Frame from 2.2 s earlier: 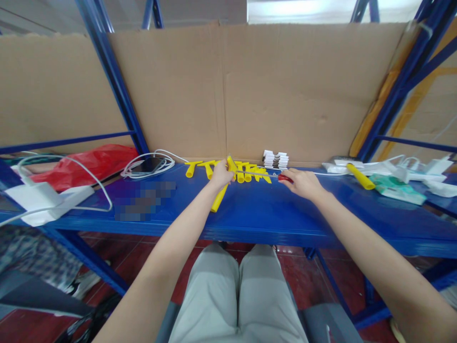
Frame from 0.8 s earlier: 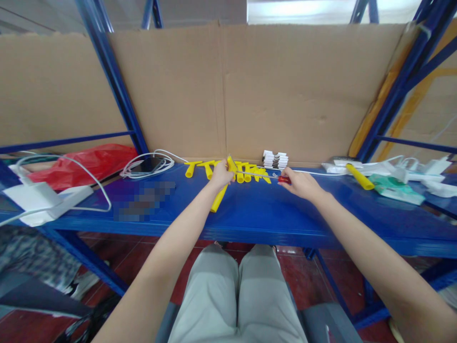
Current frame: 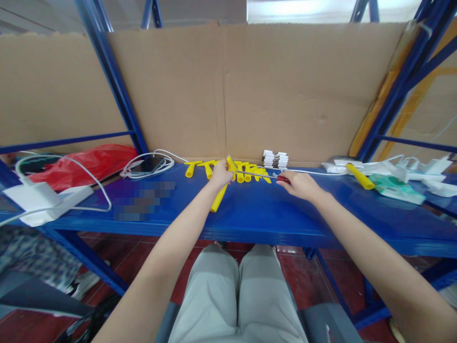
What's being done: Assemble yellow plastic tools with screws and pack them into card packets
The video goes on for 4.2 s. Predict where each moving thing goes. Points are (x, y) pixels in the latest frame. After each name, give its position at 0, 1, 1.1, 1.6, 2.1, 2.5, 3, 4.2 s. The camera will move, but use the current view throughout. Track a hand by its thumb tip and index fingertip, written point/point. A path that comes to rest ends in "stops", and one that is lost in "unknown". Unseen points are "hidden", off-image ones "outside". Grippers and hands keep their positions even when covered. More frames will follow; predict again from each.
yellow plastic scraper: (224, 187) (224, 186) (224, 186) (225, 187) (225, 187) (226, 187) (229, 189) (241, 185)
red-handled screwdriver: (281, 178) (282, 178) (282, 178) (283, 180) (293, 184) (292, 185) (286, 183) (292, 181)
left hand: (232, 175)/(235, 166) (232, 175)/(235, 166) (232, 175)/(235, 166) (233, 175)/(235, 167) (234, 173)/(236, 167) (236, 173)/(239, 168) (240, 176)/(242, 165) (247, 184)/(257, 184)
right hand: (279, 181)/(279, 178) (280, 179)/(279, 180) (279, 180)/(279, 180) (282, 182)/(283, 181) (289, 189)/(291, 186) (290, 190)/(289, 189) (283, 180)/(282, 183) (275, 176)/(277, 178)

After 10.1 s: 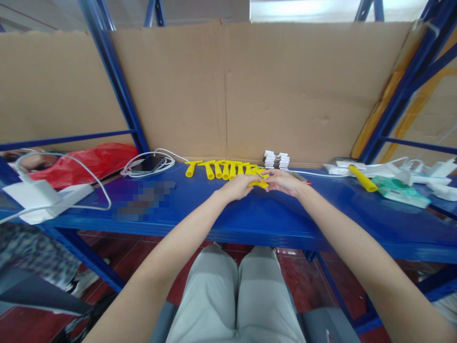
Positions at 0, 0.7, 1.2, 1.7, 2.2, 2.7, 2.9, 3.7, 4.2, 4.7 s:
yellow plastic scraper: (250, 184) (247, 184) (239, 180) (243, 187) (244, 191) (244, 191) (244, 191) (244, 194) stops
left hand: (252, 186)/(264, 184) (250, 184)/(265, 178) (248, 167)/(246, 157) (253, 176)/(248, 168) (257, 180)/(253, 170) (256, 181)/(254, 171) (257, 181)/(253, 172) (257, 186)/(255, 176) (257, 187)/(255, 178) (260, 188)/(257, 180)
right hand: (262, 181)/(260, 173) (265, 178)/(264, 168) (294, 176)/(286, 172) (292, 176)/(287, 176) (293, 178)/(287, 177) (294, 176)/(289, 177) (294, 175)/(292, 178) unknown

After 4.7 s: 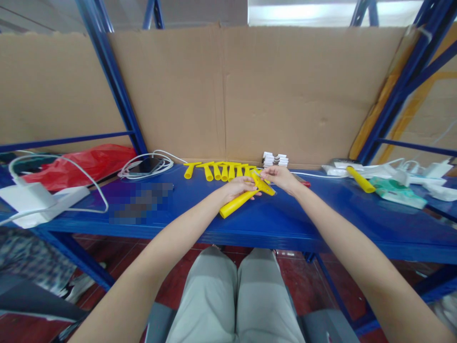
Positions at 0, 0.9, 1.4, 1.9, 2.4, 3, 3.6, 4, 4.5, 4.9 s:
yellow plastic scraper: (245, 197) (244, 199) (244, 199) (245, 199) (244, 198) (244, 196) (231, 187) stops
red-handled screwdriver: (297, 185) (297, 185) (297, 185) (297, 185) (297, 185) (297, 185) (287, 185) (289, 184) (290, 181) (289, 173)
left hand: (259, 189)/(256, 182) (258, 192)/(257, 186) (259, 192)/(257, 186) (260, 192)/(257, 185) (258, 192)/(257, 185) (258, 187)/(256, 182) (237, 172)/(237, 166) stops
right hand: (258, 176)/(260, 176) (258, 182)/(259, 182) (259, 180)/(260, 183) (258, 182)/(260, 181) (256, 182)/(259, 179) (259, 175)/(260, 173) (285, 186)/(284, 183) (286, 186)/(287, 186) (289, 183)/(287, 184) (288, 176)/(286, 176)

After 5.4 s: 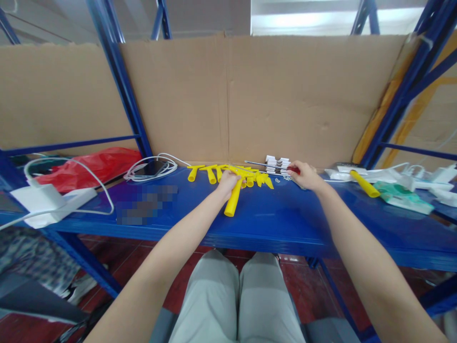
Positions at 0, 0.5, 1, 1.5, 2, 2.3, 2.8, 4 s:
red-handled screwdriver: (290, 169) (287, 172) (286, 172) (287, 170) (284, 176) stops
right hand: (287, 171)/(285, 170) (283, 173)/(282, 173) (284, 174)/(283, 173) (284, 172)/(282, 172) (282, 177)/(282, 181) (280, 180)/(281, 178) (279, 177)/(280, 175) (283, 176)/(284, 174)

